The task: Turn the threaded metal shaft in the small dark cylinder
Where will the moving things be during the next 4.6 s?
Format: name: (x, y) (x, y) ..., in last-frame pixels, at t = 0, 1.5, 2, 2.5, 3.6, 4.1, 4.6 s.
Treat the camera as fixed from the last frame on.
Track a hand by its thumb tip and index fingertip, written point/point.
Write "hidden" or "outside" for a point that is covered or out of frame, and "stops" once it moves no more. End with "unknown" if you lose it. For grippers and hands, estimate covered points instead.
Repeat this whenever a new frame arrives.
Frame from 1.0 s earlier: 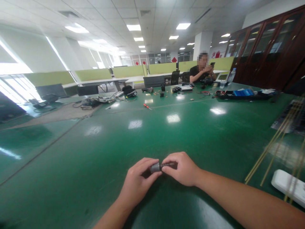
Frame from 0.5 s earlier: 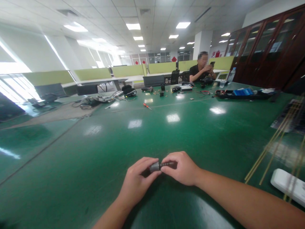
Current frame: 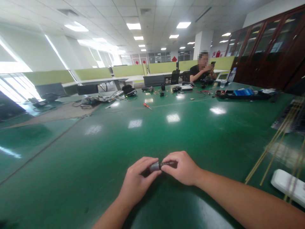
small dark metal cylinder with threaded shaft: (157, 166) (156, 165) (155, 164) (155, 164) (154, 163) (153, 162) (152, 161)
left hand: (159, 171)/(159, 162) (157, 169)/(158, 160) (156, 168)/(156, 159) (156, 167)/(156, 159) (155, 166)/(155, 158) stops
right hand: (163, 168)/(161, 168) (163, 167)/(162, 166) (163, 166)/(163, 166) (165, 165)/(164, 165) (166, 163)/(165, 163) stops

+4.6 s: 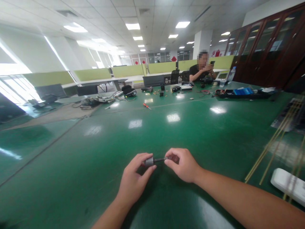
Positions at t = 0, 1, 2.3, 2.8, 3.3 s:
right hand: (167, 162)/(166, 162) (167, 160)/(167, 160) (175, 141)/(180, 153) (175, 141)/(180, 154) (173, 144)/(177, 158)

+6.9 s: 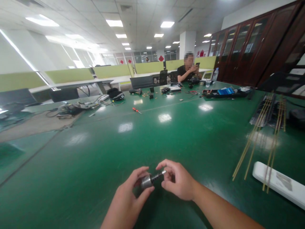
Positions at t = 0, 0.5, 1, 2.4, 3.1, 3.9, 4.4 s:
left hand: (149, 188)/(149, 174) (153, 187)/(153, 178) stops
right hand: (164, 186)/(157, 173) (159, 187)/(157, 184) (157, 185)/(154, 182) (158, 184)/(156, 184) (159, 182)/(157, 183) (159, 180)/(159, 182) (159, 178)/(160, 180)

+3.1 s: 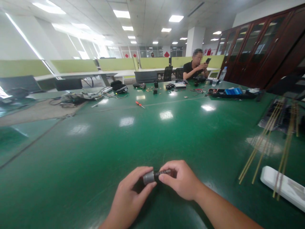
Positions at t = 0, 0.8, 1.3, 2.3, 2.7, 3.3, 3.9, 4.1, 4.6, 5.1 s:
small dark metal cylinder with threaded shaft: (152, 176) (151, 176) (151, 175) (149, 174) (149, 174) (148, 173) stops
right hand: (160, 178)/(159, 178) (160, 176)/(160, 177) (161, 174)/(161, 176) (163, 171)/(162, 174) (163, 171)/(163, 174) (163, 170)/(163, 173) (164, 169)/(164, 172) stops

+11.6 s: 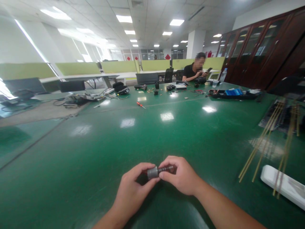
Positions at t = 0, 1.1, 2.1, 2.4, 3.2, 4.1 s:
left hand: (156, 177)/(154, 169) (156, 177)/(154, 168) (155, 176)/(152, 168) (155, 176)/(153, 168) (154, 175)/(152, 167) (153, 174)/(150, 165)
right hand: (160, 175)/(158, 172) (161, 174)/(159, 173) (162, 173)/(160, 172) (161, 173)/(160, 171) (162, 171)/(161, 171) (163, 169)/(162, 169)

